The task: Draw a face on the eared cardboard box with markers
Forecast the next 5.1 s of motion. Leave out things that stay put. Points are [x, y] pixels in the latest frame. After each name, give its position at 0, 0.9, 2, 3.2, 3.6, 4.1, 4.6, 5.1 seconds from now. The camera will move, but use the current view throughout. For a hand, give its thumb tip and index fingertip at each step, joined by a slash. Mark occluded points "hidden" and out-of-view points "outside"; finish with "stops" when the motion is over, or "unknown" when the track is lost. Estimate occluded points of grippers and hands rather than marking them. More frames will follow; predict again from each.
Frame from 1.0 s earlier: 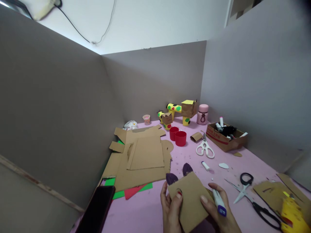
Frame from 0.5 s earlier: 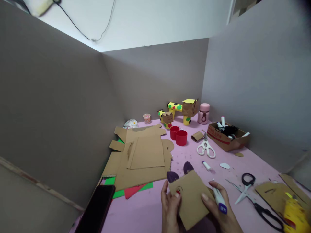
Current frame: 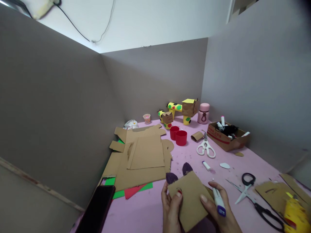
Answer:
cardboard box with purple ears: [190, 199] [190, 198] [192, 195] [193, 197] [194, 197] [203, 204] [204, 206] [192, 200]
white marker with blue end: [219, 201] [219, 201] [220, 196] [219, 199] [220, 198] [219, 178] [214, 176] [244, 202]
small cardboard disc: hidden hidden [163, 187] [181, 190] hidden hidden hidden hidden
left hand: [179, 188]/[168, 181] [179, 188]/[169, 182] [163, 187]/[161, 187] [178, 190]/[179, 196] [176, 188]/[176, 187] [175, 179]/[184, 180] [189, 202]/[178, 174] [184, 194]/[164, 185]
right hand: [203, 191]/[208, 184] [203, 190]/[208, 184] [206, 187]/[210, 182] [204, 189]/[209, 182] [205, 188]/[209, 181] [208, 184]/[203, 171] [207, 183]/[198, 171] [217, 191]/[224, 189]

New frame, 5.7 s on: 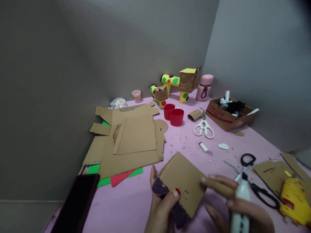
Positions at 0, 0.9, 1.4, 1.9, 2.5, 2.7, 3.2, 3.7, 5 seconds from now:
cardboard box with purple ears: [181, 183] [195, 200] [195, 199] [195, 200] [194, 200] [194, 200] [193, 200] [203, 189] [206, 192]
white marker with blue end: [242, 207] [224, 205] [224, 205] [223, 205] [222, 205] [222, 206] [223, 207] [234, 208] [238, 213]
left hand: [175, 188]/[152, 172] [191, 218]/[171, 170] [192, 218]/[170, 171] [186, 214]/[167, 172] [190, 213]/[166, 173] [190, 213]/[167, 173] [183, 205]/[168, 170] [176, 206]/[189, 200] [190, 204]/[190, 197]
right hand: [206, 209]/[217, 201] outside/[216, 177] outside/[214, 179] outside/[214, 178] outside/[211, 179] outside/[211, 179] outside/[216, 182] [207, 230]/[235, 187] [206, 224]/[240, 191]

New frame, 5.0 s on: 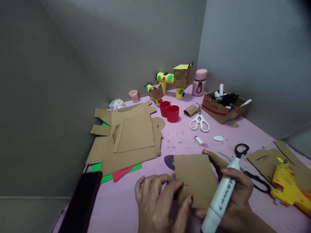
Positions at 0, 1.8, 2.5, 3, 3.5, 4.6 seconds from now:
left hand: [182, 191]/[181, 185] [166, 178]/[159, 159] [188, 197]/[159, 158] [188, 198]/[160, 157] [187, 195]/[162, 157] [185, 196]/[162, 156]
right hand: [196, 208]/[224, 176] [193, 225]/[220, 173] [202, 215]/[216, 170] [200, 224]/[216, 175] unknown

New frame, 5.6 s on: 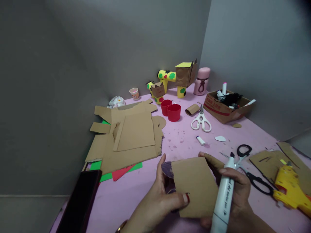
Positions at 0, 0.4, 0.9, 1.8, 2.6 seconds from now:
right hand: [200, 228]/[220, 175] [204, 227]/[220, 177] [208, 218]/[222, 177] [206, 230]/[224, 177] [206, 228]/[218, 178]

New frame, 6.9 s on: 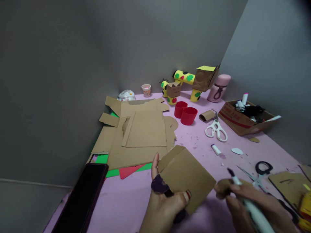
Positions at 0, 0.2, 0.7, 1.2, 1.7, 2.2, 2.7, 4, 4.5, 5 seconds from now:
cardboard box with purple ears: [186, 178] [194, 187] [203, 187] [206, 167] [206, 159] [207, 160] [203, 154] [188, 151] [197, 157] [197, 158]
white marker with blue end: hidden [257, 194] [246, 194] [247, 192] [244, 173] [232, 168] [229, 165] [234, 156] [234, 152] [234, 148]
left hand: [189, 191]/[163, 156] [193, 202]/[168, 156] [195, 203]/[173, 155] [197, 168]/[191, 137] [195, 161]/[209, 131] [202, 155]/[215, 140] [189, 146]/[185, 137] [193, 163]/[169, 137] [191, 180]/[177, 143] [119, 150]/[114, 142]

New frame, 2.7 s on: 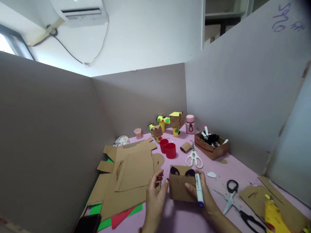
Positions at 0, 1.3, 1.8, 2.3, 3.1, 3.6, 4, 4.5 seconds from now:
cardboard box with purple ears: [183, 184] [172, 183] [182, 190] [182, 191] [182, 188] [182, 189] [179, 194] [179, 194]
white marker with blue end: [199, 189] [204, 181] [206, 177] [208, 173] stops
stack of flat cardboard sheets: [129, 176] [129, 176] [129, 176] [129, 176] [132, 179] [132, 182] [129, 186] [130, 179]
left hand: [165, 177]/[164, 171] [171, 192]/[157, 174] [178, 215]/[164, 178] [117, 195]/[113, 187] [116, 197]/[109, 198] [116, 195]/[111, 190] [105, 223]/[106, 217] [101, 214]/[106, 211]
right hand: [187, 181]/[194, 173] [195, 170]/[196, 166] unknown

